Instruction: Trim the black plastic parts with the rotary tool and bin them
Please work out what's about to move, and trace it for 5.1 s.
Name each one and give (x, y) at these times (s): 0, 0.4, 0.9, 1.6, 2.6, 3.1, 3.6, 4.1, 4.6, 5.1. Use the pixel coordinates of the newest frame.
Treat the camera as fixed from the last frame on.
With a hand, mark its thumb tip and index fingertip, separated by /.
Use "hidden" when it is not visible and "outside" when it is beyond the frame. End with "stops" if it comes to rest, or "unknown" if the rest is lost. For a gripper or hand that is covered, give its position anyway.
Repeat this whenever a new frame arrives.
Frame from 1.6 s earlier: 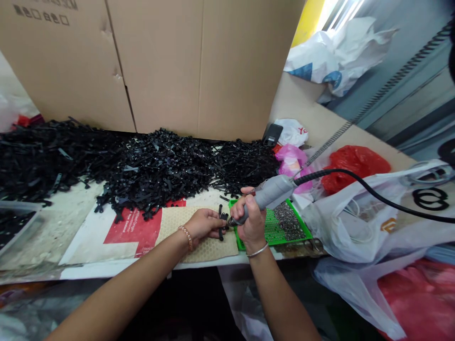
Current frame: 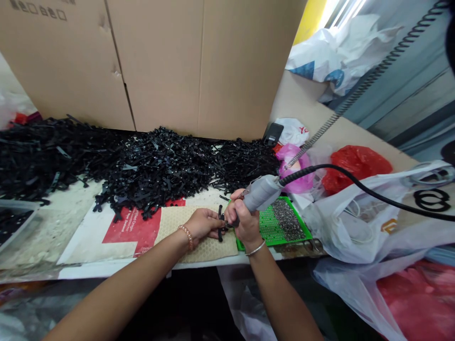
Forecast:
grey corded rotary tool: (257, 196) (248, 194) (294, 204) (283, 205) (283, 208) (281, 208) (281, 208) (281, 208) (300, 204) (269, 186)
right hand: (236, 200)/(235, 198) (233, 204)/(229, 197) (271, 201)/(271, 198) (264, 204)/(262, 201) (262, 208)/(261, 205) (260, 209)/(260, 205) (261, 208)/(260, 205) (260, 209)/(260, 205) (274, 203)/(271, 195) (250, 185)/(246, 184)

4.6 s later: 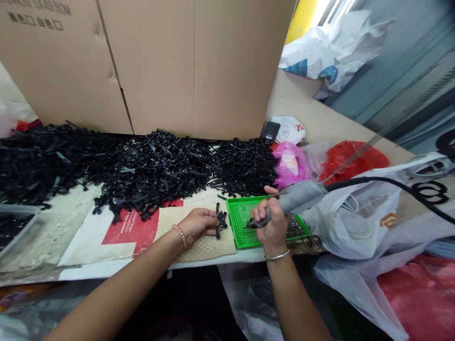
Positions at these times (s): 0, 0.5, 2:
grey corded rotary tool: (293, 200) (262, 183) (258, 184)
right hand: (268, 199)/(265, 192) (243, 183)/(241, 182) (238, 186)/(236, 184)

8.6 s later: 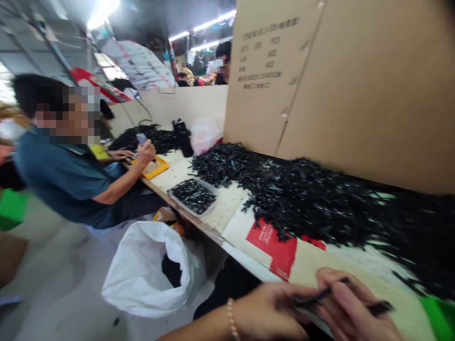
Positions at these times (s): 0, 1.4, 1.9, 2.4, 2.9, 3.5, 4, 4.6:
black plastic part with long arm: (320, 296) hidden hidden (258, 262) (261, 261) (294, 281) (310, 298) (321, 311)
black cross-shaped plastic piece: hidden (293, 272) (289, 271) (283, 254) (278, 240) stops
left hand: outside/(332, 305) (300, 279)/(299, 283) (300, 278)/(298, 290) (259, 256)/(260, 267) (262, 254)/(267, 260) (295, 279)/(301, 287) (317, 308)/(312, 306) (326, 315)/(324, 333)
right hand: (327, 281)/(323, 279) (318, 299)/(310, 293) (309, 300)/(295, 286) (280, 236)/(272, 233) (282, 205)/(286, 208) (304, 280)/(292, 263) (324, 307)/(314, 274) (329, 296)/(318, 272)

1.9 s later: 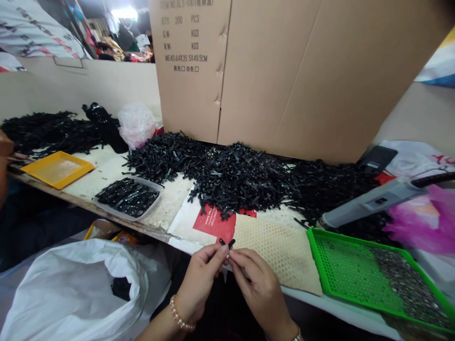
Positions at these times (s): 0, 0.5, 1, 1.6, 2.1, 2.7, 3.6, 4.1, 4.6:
black plastic part with long arm: hidden (198, 248) (200, 246) (224, 254) (235, 263) (242, 271) (240, 264) (242, 261) (236, 254)
black cross-shaped plastic piece: (227, 244) (224, 231) (222, 220) stops
left hand: (230, 249)/(232, 259) (197, 242)/(201, 251) (200, 239)/(207, 242) (223, 253)/(231, 256) (237, 271)/(239, 268) (243, 273)/(245, 287) (247, 270)/(244, 277) (250, 269)/(248, 277) (242, 259)/(235, 257)
right hand: (238, 264)/(228, 257) (223, 216)/(217, 215) (217, 188)/(224, 190) (231, 250)/(225, 238) (243, 267)/(239, 241) (246, 256)/(243, 238) (245, 256)/(244, 244) (247, 253)/(246, 240) (249, 264)/(248, 259)

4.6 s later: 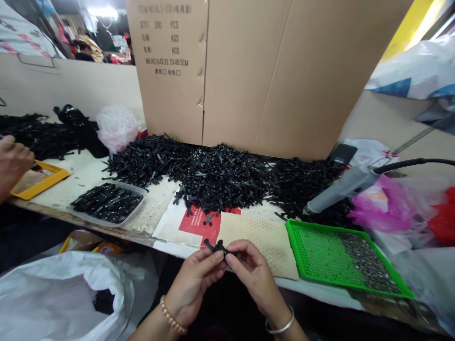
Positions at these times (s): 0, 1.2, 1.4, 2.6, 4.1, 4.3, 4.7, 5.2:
grey corded rotary tool: (340, 190) (394, 234) (402, 245) (392, 243) (389, 244) (418, 240) (369, 201) (364, 201)
black plastic part with long arm: (219, 249) (284, 238) stops
left hand: (224, 253)/(219, 252) (299, 240)/(285, 239) stops
right hand: (230, 257)/(230, 253) (342, 235)/(344, 229) (344, 243)/(342, 242) (338, 243)/(339, 240) (335, 244)/(337, 240) (354, 238)/(356, 229) (325, 201)/(321, 199) (323, 201)/(319, 199)

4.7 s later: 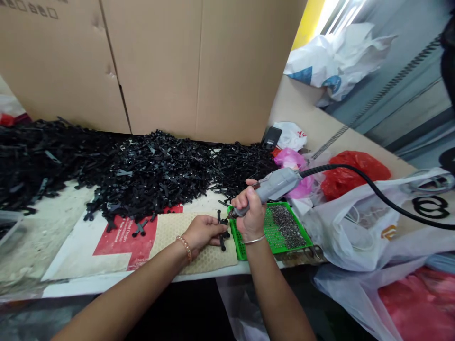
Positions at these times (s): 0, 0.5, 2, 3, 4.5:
grey corded rotary tool: (272, 188) (270, 188) (263, 190) (301, 216) (311, 221)
right hand: (248, 187)/(248, 184) (247, 188)/(247, 184) (238, 192)/(240, 188) (274, 213)/(275, 209) (277, 218)/(276, 210)

